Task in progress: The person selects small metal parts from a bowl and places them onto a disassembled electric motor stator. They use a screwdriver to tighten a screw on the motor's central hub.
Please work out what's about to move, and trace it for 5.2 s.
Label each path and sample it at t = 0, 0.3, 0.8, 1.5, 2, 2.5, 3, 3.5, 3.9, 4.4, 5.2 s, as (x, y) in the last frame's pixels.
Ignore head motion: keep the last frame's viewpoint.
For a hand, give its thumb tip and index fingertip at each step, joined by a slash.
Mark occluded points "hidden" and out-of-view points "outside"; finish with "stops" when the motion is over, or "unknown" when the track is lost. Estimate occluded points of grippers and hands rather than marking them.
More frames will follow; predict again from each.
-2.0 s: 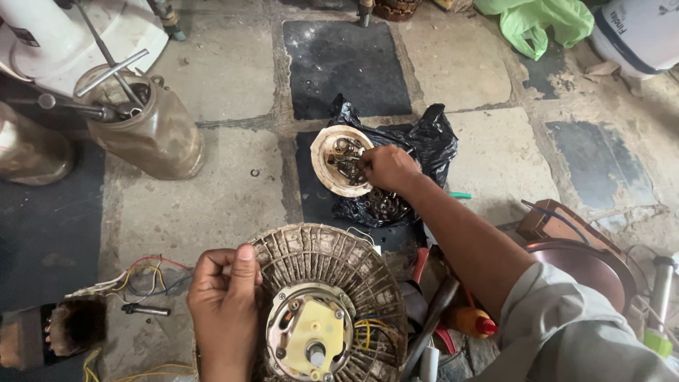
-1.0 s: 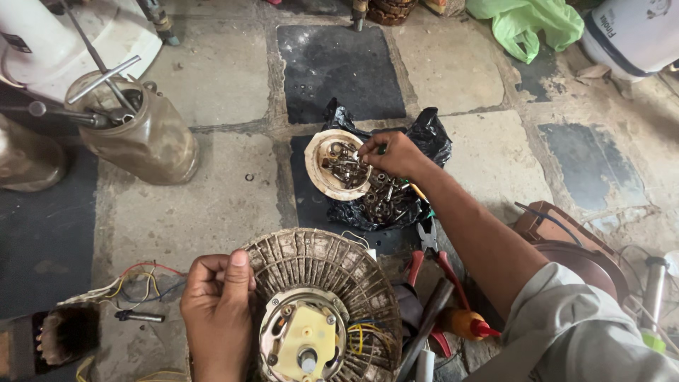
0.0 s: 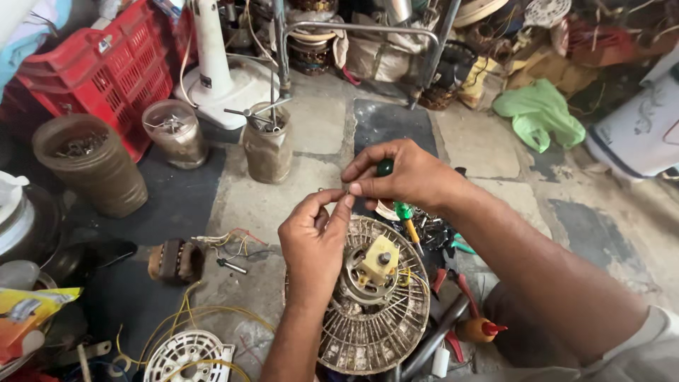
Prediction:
green-handled screwdriver: (404, 211) (403, 211) (461, 243) (490, 258) (515, 272) (475, 342) (434, 342) (422, 358) stops
left hand: (346, 199)/(340, 195) (319, 197)/(326, 198) (277, 246)/(268, 249) (269, 244)/(264, 248) (262, 234)/(263, 234) (461, 312)/(450, 300) (302, 221)/(295, 226) (326, 218)/(321, 219) stops
right hand: (354, 189)/(347, 180) (352, 186)/(345, 177) (439, 202)/(435, 200) (405, 196)/(402, 191) (490, 212)/(487, 200) (471, 299)/(471, 282) (436, 351)/(430, 345) (433, 326)/(432, 329) (432, 223)/(415, 195) (404, 206)/(394, 182) (398, 220)/(393, 197)

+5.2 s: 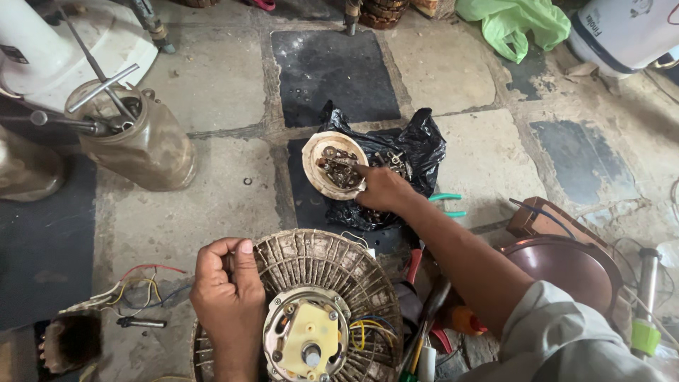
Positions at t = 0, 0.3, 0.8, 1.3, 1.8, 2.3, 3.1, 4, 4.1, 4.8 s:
right hand: (360, 196)/(350, 165) (356, 192)/(342, 169) (355, 186)/(345, 156) (365, 180)/(343, 154) (372, 179)/(349, 162) (370, 177)/(353, 166) (410, 165)/(412, 163) (373, 209)/(355, 179) (386, 191)/(374, 176) (399, 168)/(393, 163)

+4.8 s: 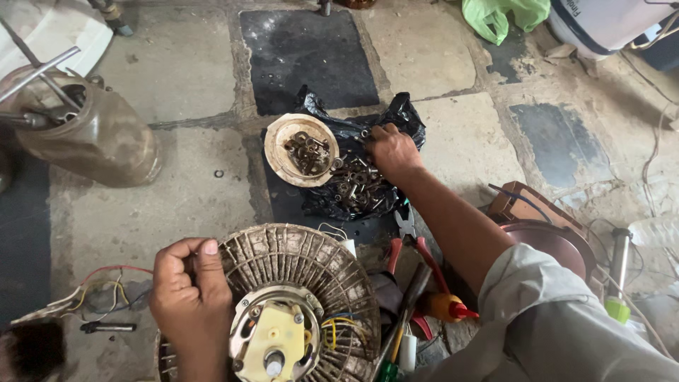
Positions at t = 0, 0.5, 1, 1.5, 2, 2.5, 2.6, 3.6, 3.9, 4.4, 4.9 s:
right hand: (376, 156)/(369, 151) (373, 160)/(371, 153) (377, 144)/(378, 137) (472, 178)/(456, 175) (643, 171)/(642, 168) (391, 174)/(379, 162) (398, 170)/(377, 160) (380, 162)/(373, 152) (389, 159)/(386, 159) (414, 143)/(410, 137) (430, 148)/(428, 147)

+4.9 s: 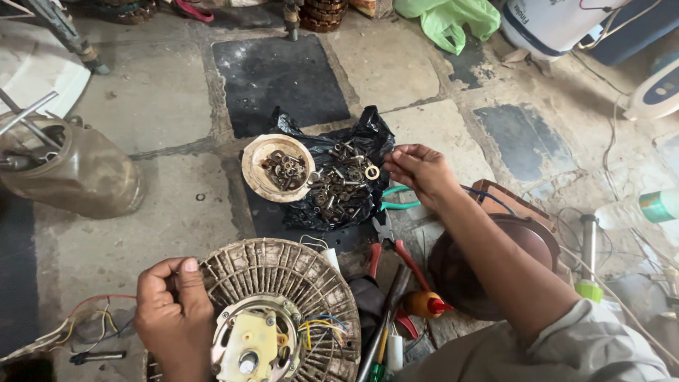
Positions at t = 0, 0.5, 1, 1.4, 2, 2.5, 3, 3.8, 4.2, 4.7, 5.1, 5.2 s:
small steel washer: (390, 152) (372, 159) (365, 165) (377, 160) (383, 153) (387, 160) hidden hidden hidden hidden hidden hidden
right hand: (397, 154)/(396, 153) (381, 160)/(376, 163) (373, 167)/(373, 167) (385, 160)/(379, 153) (391, 156)/(384, 150) (388, 162)/(386, 160) (385, 179)/(386, 176) (379, 174)/(372, 169) (370, 171)/(355, 167) (370, 172)/(353, 158) (342, 198)/(346, 174) (340, 186)/(341, 177)

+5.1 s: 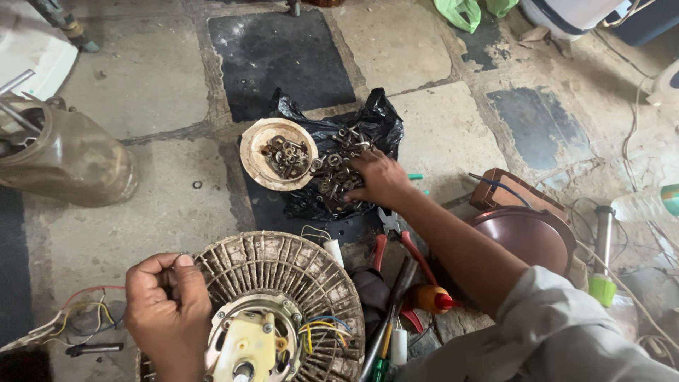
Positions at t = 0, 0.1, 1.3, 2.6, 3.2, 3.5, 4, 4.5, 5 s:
right hand: (345, 185)/(349, 160) (342, 172)/(343, 163) (337, 215)/(333, 179) (357, 227)/(346, 216) (336, 208)/(338, 195) (355, 186)/(357, 182) (340, 196)/(314, 176) (339, 187)/(326, 172) (349, 204)/(337, 191)

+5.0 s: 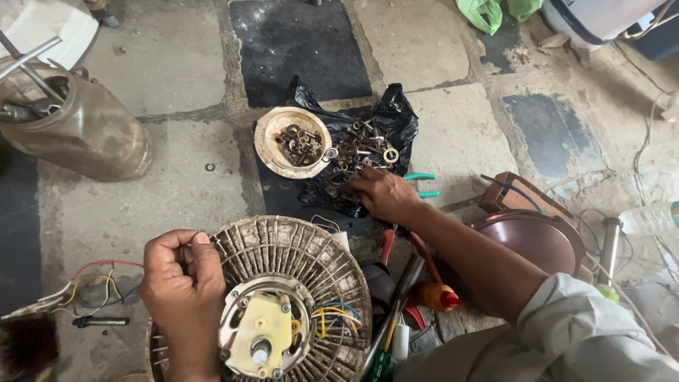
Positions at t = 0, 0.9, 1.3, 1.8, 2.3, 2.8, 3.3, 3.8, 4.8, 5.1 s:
cream bowl of screws and washers: (293, 142) (293, 142) (293, 142) (293, 142) (293, 142) (293, 142) (293, 142) (292, 141) (302, 153) (301, 154)
left hand: (202, 236)/(193, 238) (204, 235)/(195, 238) (203, 237)/(194, 239) (199, 237)/(190, 239) (191, 236)/(189, 236) (188, 237)/(186, 237) (186, 236)/(186, 238) (188, 238)/(186, 239) stops
right hand: (363, 197)/(351, 183) (339, 173)/(338, 167) (331, 182)/(332, 174) (344, 172)/(347, 167) (345, 171)/(342, 166) (319, 148)/(311, 137) (333, 143)/(320, 137) (311, 156)/(285, 137) (315, 173)/(316, 150) (317, 173)/(305, 145)

